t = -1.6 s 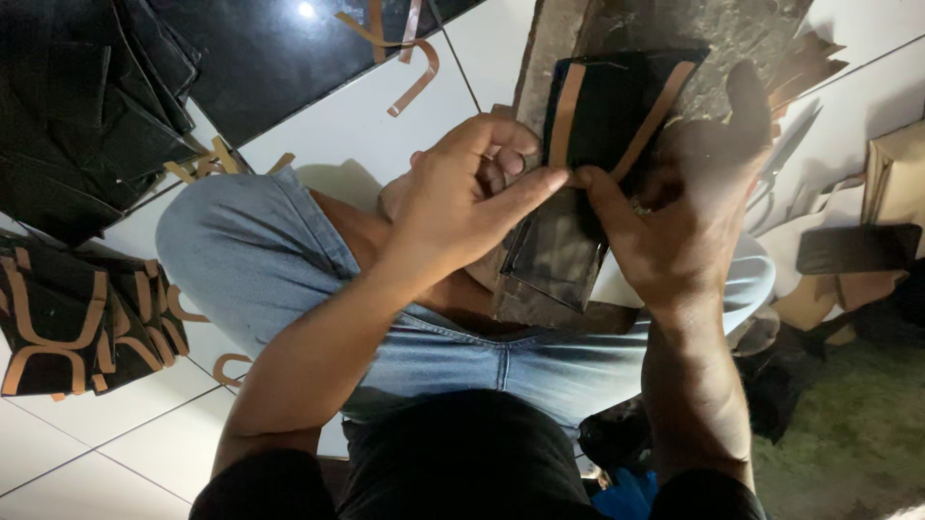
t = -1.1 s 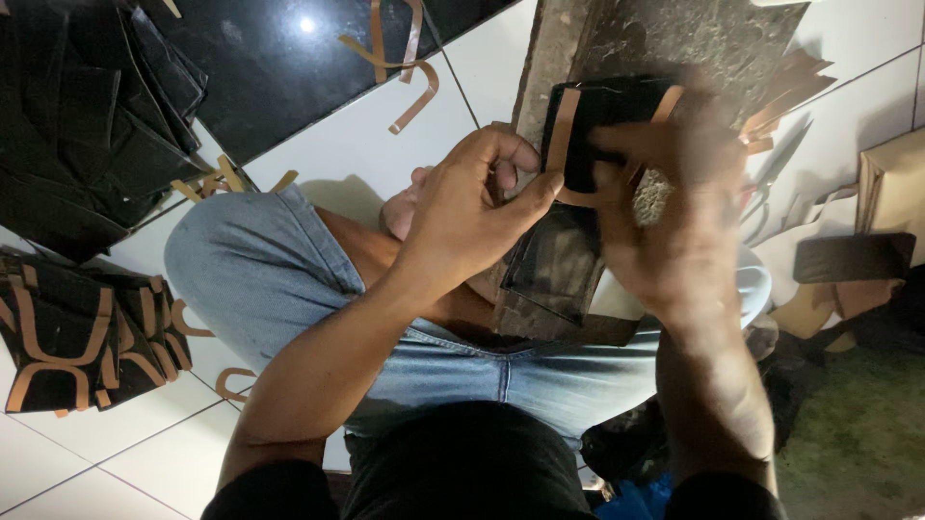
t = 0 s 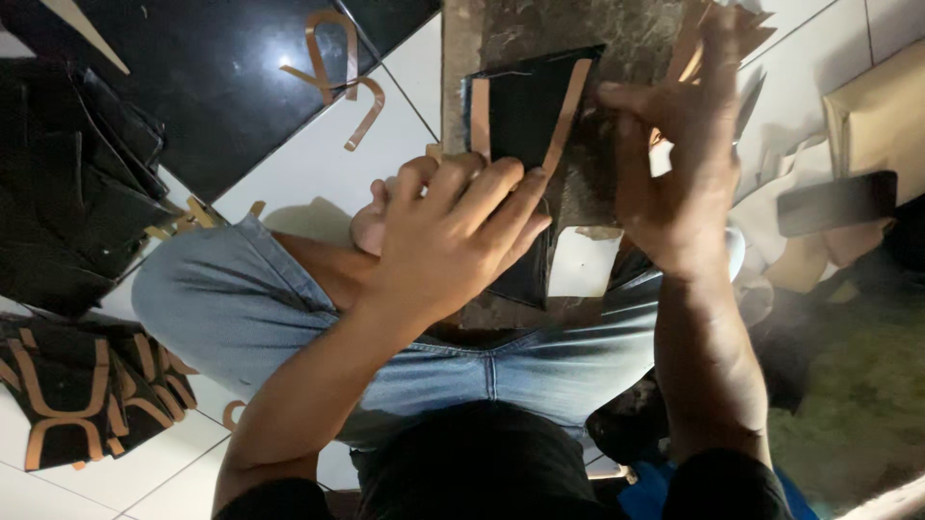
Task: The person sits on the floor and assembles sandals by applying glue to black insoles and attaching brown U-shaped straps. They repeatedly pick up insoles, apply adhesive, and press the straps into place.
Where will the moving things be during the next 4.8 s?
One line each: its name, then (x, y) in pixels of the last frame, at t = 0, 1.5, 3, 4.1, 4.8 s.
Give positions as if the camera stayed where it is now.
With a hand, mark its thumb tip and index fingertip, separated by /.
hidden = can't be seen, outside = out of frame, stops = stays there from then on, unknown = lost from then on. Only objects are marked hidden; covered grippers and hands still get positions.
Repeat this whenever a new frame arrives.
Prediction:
brown U-shaped strap: (556, 144) (532, 177) stops
brown U-shaped strap: (162, 363) (162, 363) (162, 363) (186, 330) outside
left hand: (538, 219)/(537, 178) (503, 215)/(498, 178) (554, 289)/(550, 242) (202, 329)/(205, 330) (424, 489)/(434, 473)
right hand: (637, 118)/(728, 45) (625, 153)/(696, 124) (562, 318)/(595, 260) (550, 361)/(603, 333) (540, 420)/(646, 409)

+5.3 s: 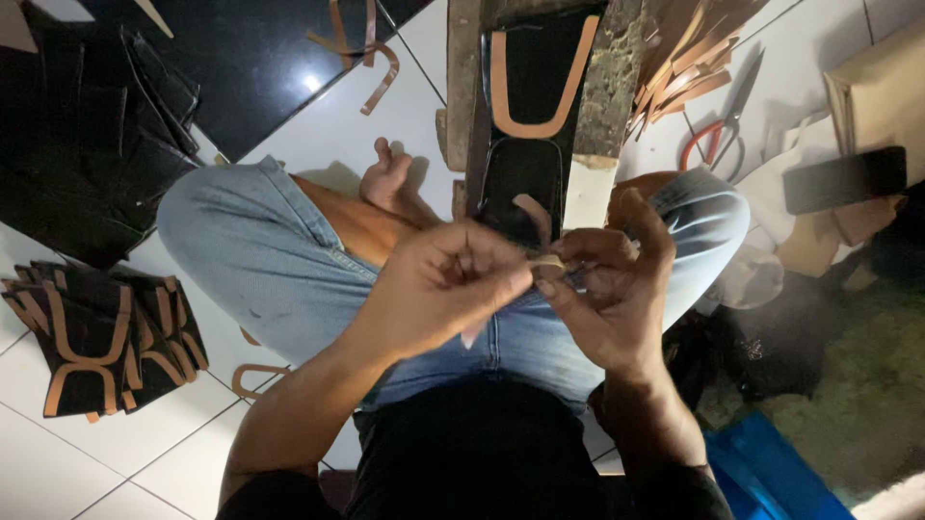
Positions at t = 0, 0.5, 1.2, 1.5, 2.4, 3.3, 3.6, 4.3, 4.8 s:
brown U-shaped strap: (543, 261) (540, 231) (521, 148) (516, 147) (507, 140) (498, 145) (502, 147) (520, 132) (528, 136)
left hand: (516, 280)/(518, 273) (495, 240)/(503, 218) (495, 190)/(479, 182) (493, 189)/(477, 181) (489, 190)/(471, 187) (488, 191)/(470, 187) (474, 179)/(461, 160) (491, 225)/(491, 175) (493, 228)/(497, 167)
right hand: (548, 286)/(635, 204) (582, 257)/(649, 186) (554, 184)/(643, 119) (553, 180)/(639, 114) (538, 162)/(633, 70) (518, 174)/(628, 59) (523, 170)/(632, 60) (564, 162)/(684, 70) (606, 235)/(688, 192)

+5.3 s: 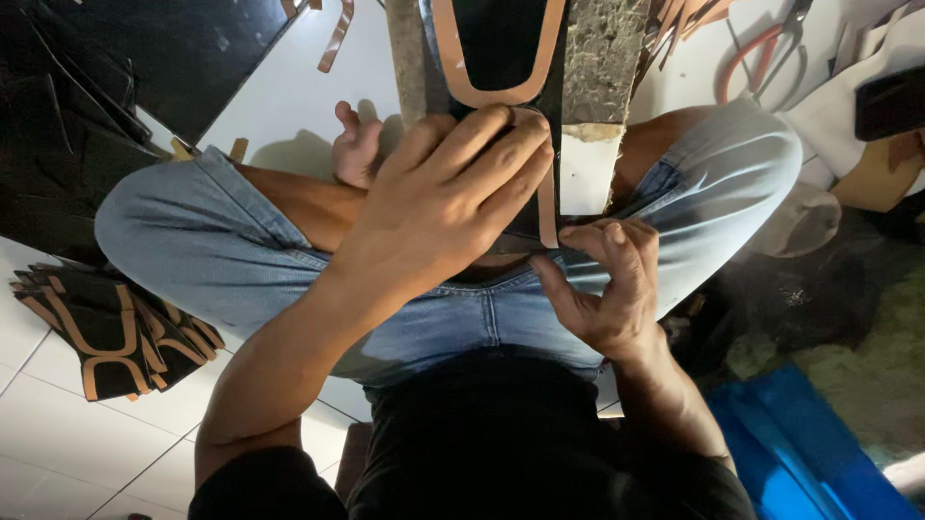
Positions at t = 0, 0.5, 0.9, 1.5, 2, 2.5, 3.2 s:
black insole: (494, 95) (494, 95) (494, 95) (494, 95) (494, 95) (454, 112) (483, 278)
brown U-shaped strap: (494, 97) (494, 97) (494, 97) (494, 97) (494, 97) (452, 100) (482, 281)
brown U-shaped strap: (529, 117) (522, 115) (523, 114) (519, 109) (507, 123) (448, 127) (481, 301)
left hand: (510, 177)/(529, 144) (526, 180)/(526, 152) (521, 175)/(525, 157) (511, 173)/(530, 137) (451, 191)/(445, 153) (425, 209)/(417, 158) (467, 315)/(458, 284)
right hand: (540, 256)/(619, 222) (540, 242)/(610, 211) (539, 243)/(608, 219) (525, 261)/(594, 228) (569, 252)/(668, 221) (529, 264)/(597, 207) (512, 292)/(578, 204)

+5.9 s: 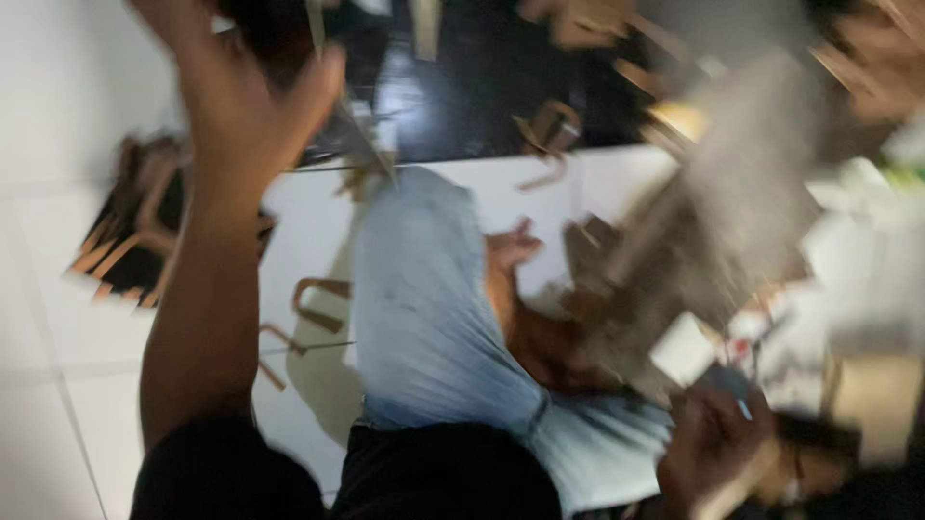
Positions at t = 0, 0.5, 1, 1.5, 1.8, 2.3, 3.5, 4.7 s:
black insole: hidden (618, 330) (611, 315) (633, 293) (658, 339) (665, 355) (662, 348) (675, 239)
left hand: (329, 61)/outside (605, 275)/(627, 280) (601, 317)/(620, 268) (631, 280)/(648, 266) (647, 334)/(665, 316) (656, 347)/(676, 336) (632, 349)/(686, 302) (637, 292)/(660, 209)
right hand: (697, 399)/(753, 385) (860, 230)/(905, 201) (848, 214)/(877, 193) outside (884, 363)/(839, 321) (853, 380)/(809, 340) (694, 394)/(683, 369) outside

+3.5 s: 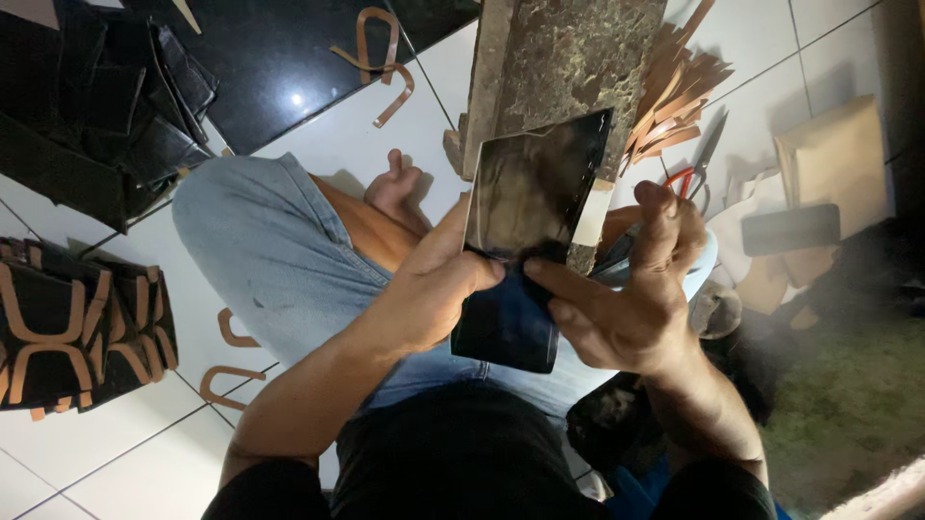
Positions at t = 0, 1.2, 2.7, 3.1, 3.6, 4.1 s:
black insole: (520, 257) (481, 141) (528, 204) (524, 204) (509, 241) (489, 240)
left hand: (490, 274)/(524, 199) (469, 215)/(452, 117) (505, 283)/(503, 176) (501, 280)/(491, 176) (449, 307)/(485, 197) (483, 313)/(490, 246)
right hand: (564, 289)/(546, 269) outside (592, 356)/(564, 324) (572, 391)/(555, 361) (620, 280)/(688, 186) (684, 30)/outside

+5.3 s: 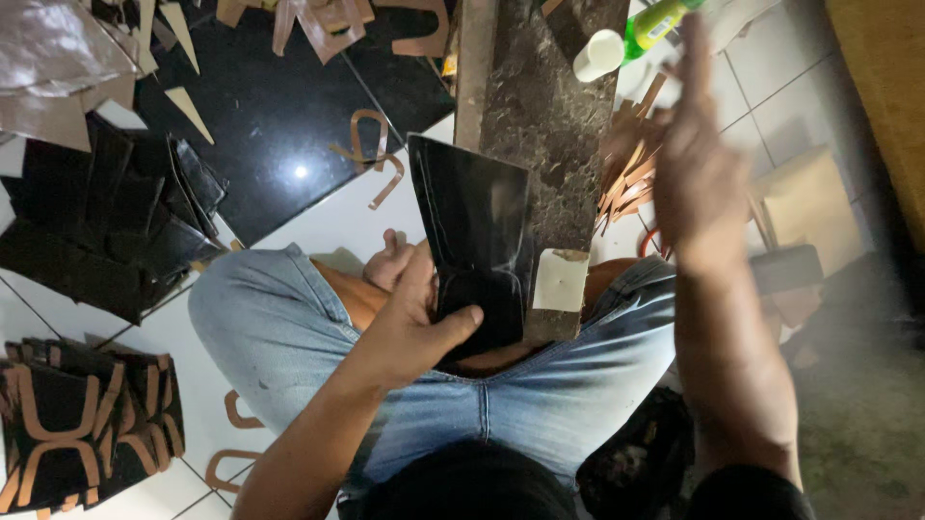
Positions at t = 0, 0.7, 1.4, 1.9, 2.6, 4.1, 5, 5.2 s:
black insole: (476, 264) (496, 289) (485, 288) (479, 295) (477, 294) (594, 310) (409, 315) (409, 315)
left hand: (479, 315)/(470, 226) (497, 336)/(489, 237) (499, 335)/(493, 237) (497, 335)/(489, 237) (485, 331)/(466, 228) (540, 260)/(564, 245) (308, 141)/(311, 111) (316, 112)/(320, 89)
right hand: (658, 137)/(609, 141) (600, 249)/(558, 236) (552, 304)/(528, 283) (572, 309)/(544, 286) (572, 379)/(545, 349) (576, 324)/(633, 242) (576, 288)/(655, 253) (596, 292)/(662, 264)

